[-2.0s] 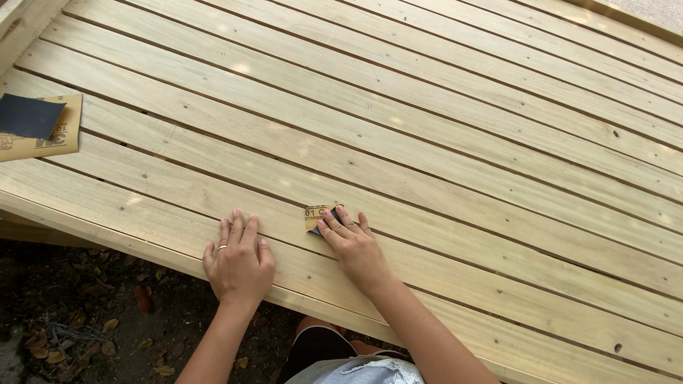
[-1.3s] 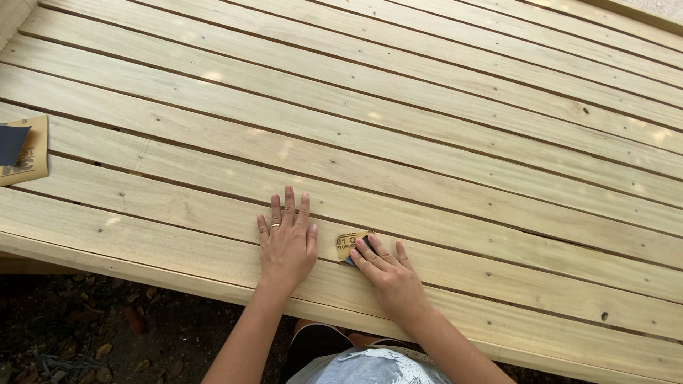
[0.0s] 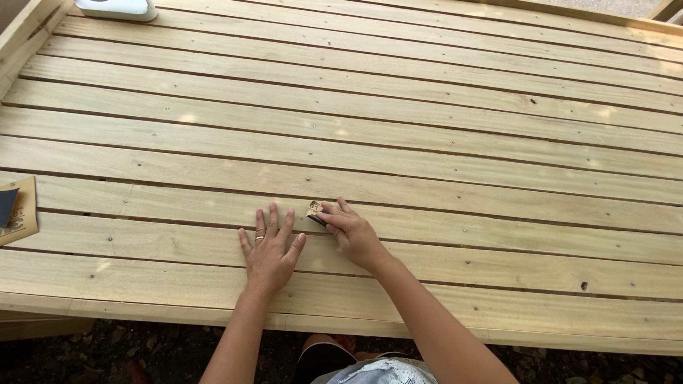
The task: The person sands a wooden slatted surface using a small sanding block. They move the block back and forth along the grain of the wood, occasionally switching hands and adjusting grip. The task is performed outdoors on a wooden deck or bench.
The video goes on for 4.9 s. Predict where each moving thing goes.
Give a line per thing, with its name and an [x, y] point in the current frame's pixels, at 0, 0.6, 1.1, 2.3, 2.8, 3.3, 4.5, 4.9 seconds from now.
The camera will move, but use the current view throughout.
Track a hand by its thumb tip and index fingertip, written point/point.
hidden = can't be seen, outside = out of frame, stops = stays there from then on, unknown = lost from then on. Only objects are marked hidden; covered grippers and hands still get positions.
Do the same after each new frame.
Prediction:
small folded piece of sandpaper: [319, 213] [364, 236] [381, 240] [477, 282] [486, 283] [519, 286] [493, 232] [499, 238]
left hand: [305, 235]/[293, 211] [346, 220]/[343, 226] [365, 228]/[365, 229] [450, 273]/[452, 264] [450, 272]/[452, 265] [450, 273]/[456, 269] [422, 233]/[424, 218] [455, 241]/[456, 243]
right hand: [330, 228]/[317, 215] [360, 243]/[364, 226] [384, 232]/[380, 232] [488, 286]/[485, 285] [496, 279]/[488, 281] [512, 287]/[518, 282] [504, 234]/[495, 230] [502, 232]/[500, 239]

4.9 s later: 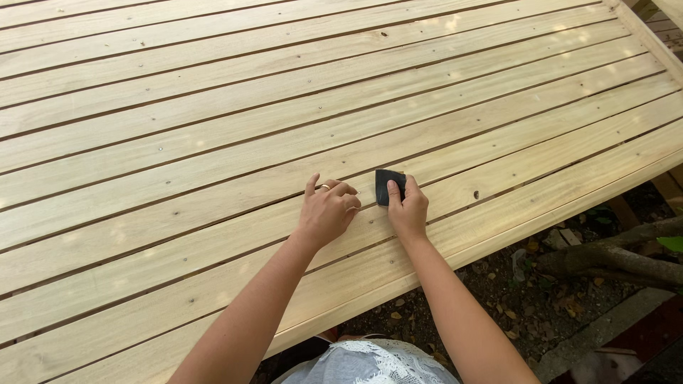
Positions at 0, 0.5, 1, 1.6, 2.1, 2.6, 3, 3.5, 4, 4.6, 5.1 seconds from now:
small folded piece of sandpaper: [391, 187] [391, 187] [375, 200] [359, 205] [371, 201] [368, 201] [360, 203] [371, 198] [365, 200] [371, 185] [368, 203]
left hand: [353, 209]/[355, 209] [359, 204]/[360, 209] [327, 215]/[316, 189] [327, 216]/[317, 189] [327, 217]/[317, 190] [327, 216]/[317, 189] stops
right hand: [390, 181]/[393, 187] [392, 180]/[395, 183] [380, 193]/[375, 194] [358, 209]/[361, 203] [363, 204]/[364, 201] [362, 206]/[362, 202] [358, 206]/[364, 204] [358, 206]/[358, 200] [362, 206]/[364, 203] [365, 184]/[371, 182] [370, 204]/[371, 203]

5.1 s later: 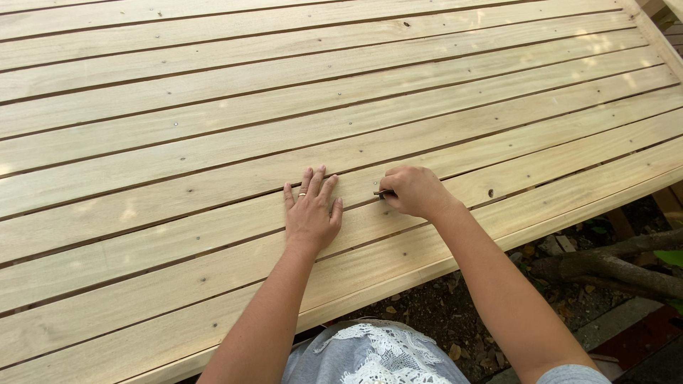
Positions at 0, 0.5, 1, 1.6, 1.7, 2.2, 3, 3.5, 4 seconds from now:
small folded piece of sandpaper: [384, 193] [382, 199] [385, 184] [381, 178] [343, 188] [332, 192] [313, 159] [279, 180] [302, 156]
left hand: [338, 201]/[333, 177] [338, 200]/[332, 177] [338, 200]/[333, 177] [325, 188]/[326, 176] [310, 178]/[313, 166] [259, 164]/[256, 148] [263, 157]/[263, 146] [253, 176]/[242, 154] [246, 185]/[228, 161]
right hand: [386, 194]/[388, 194] [388, 197]/[385, 195] [380, 185]/[381, 171] [355, 190]/[388, 158] [326, 205]/[348, 167] [316, 210]/[338, 170] [309, 167]/[303, 148] [279, 194]/[268, 173] [288, 174]/[289, 152]

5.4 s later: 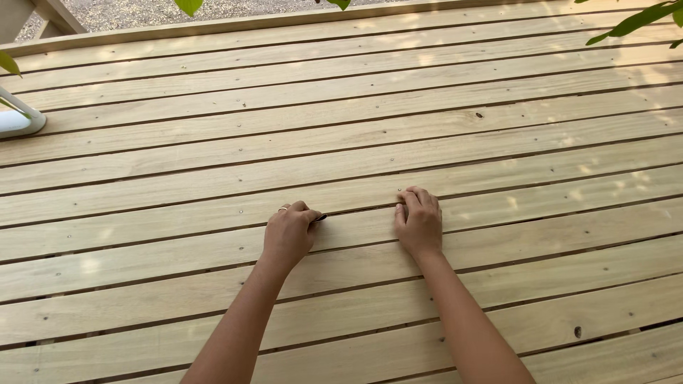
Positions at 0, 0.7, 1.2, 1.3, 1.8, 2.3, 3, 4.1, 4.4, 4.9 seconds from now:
small folded piece of sandpaper: [317, 218] [367, 210] [352, 214] [367, 215] [357, 216] [378, 215] [343, 215] [369, 213] [342, 217] [344, 215]
left hand: [312, 221]/[320, 215] [355, 212]/[361, 207] [347, 216]/[354, 210] [364, 216]/[368, 207] [349, 218]/[357, 214] [371, 213]/[378, 214] [335, 214]/[344, 212] [358, 217]/[362, 216] [335, 215]/[338, 216] [333, 215]/[338, 215]
right hand: [401, 207]/[401, 196] [404, 205]/[402, 196] [377, 215]/[393, 187] [381, 214]/[393, 189] [387, 212]/[393, 189] [390, 210]/[389, 194] [391, 212]/[388, 202] [389, 211]/[390, 192] stops

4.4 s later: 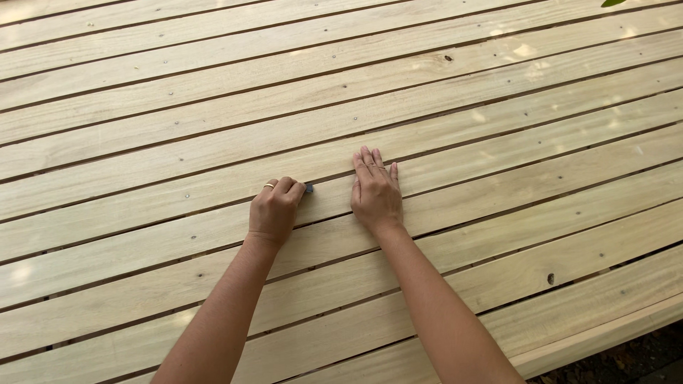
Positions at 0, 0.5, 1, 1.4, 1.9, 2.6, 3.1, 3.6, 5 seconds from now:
small folded piece of sandpaper: [305, 189] [307, 187] [292, 191] [290, 192] [254, 201] [244, 203] [244, 207] [282, 201] [338, 203]
left hand: [297, 188]/[300, 188] [294, 187]/[301, 187] [279, 194]/[287, 192] [277, 192]/[283, 192] [236, 204]/[244, 202] [230, 207]/[239, 204] [235, 212]/[241, 210] [273, 213]/[280, 207] [337, 212]/[343, 204]

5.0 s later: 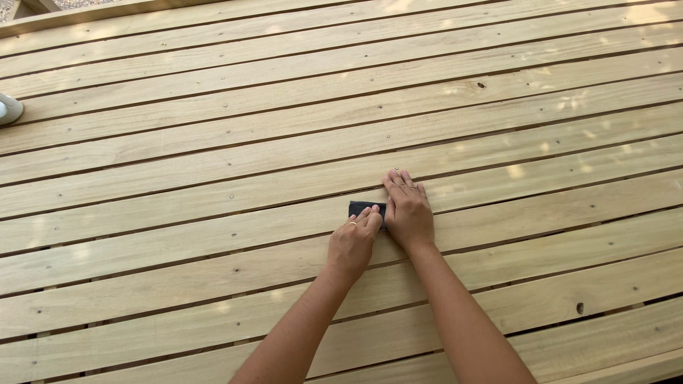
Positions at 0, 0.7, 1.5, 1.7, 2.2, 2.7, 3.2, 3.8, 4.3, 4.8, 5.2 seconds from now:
small folded piece of sandpaper: [367, 214] [384, 240] [320, 225] [262, 234] [248, 239] [247, 265] [234, 282] [235, 270] [258, 226] [255, 235] [251, 226]
left hand: [366, 222]/[372, 215] [382, 251]/[387, 240] [206, 271]/[187, 257] [210, 264]/[185, 244] [207, 266]/[183, 245] [241, 298]/[205, 266] [244, 286]/[229, 269] [219, 264]/[237, 273] [200, 247]/[177, 227] [199, 244]/[179, 221] [202, 246]/[183, 224]
right hand: [393, 196]/[387, 178] [402, 195]/[394, 186] [306, 242]/[310, 215] [255, 260]/[253, 232] [259, 254]/[238, 237] [244, 252]/[242, 255] [251, 286]/[251, 248] [243, 300]/[238, 250] [254, 238]/[237, 225] [240, 254]/[231, 235] [232, 245]/[226, 226]

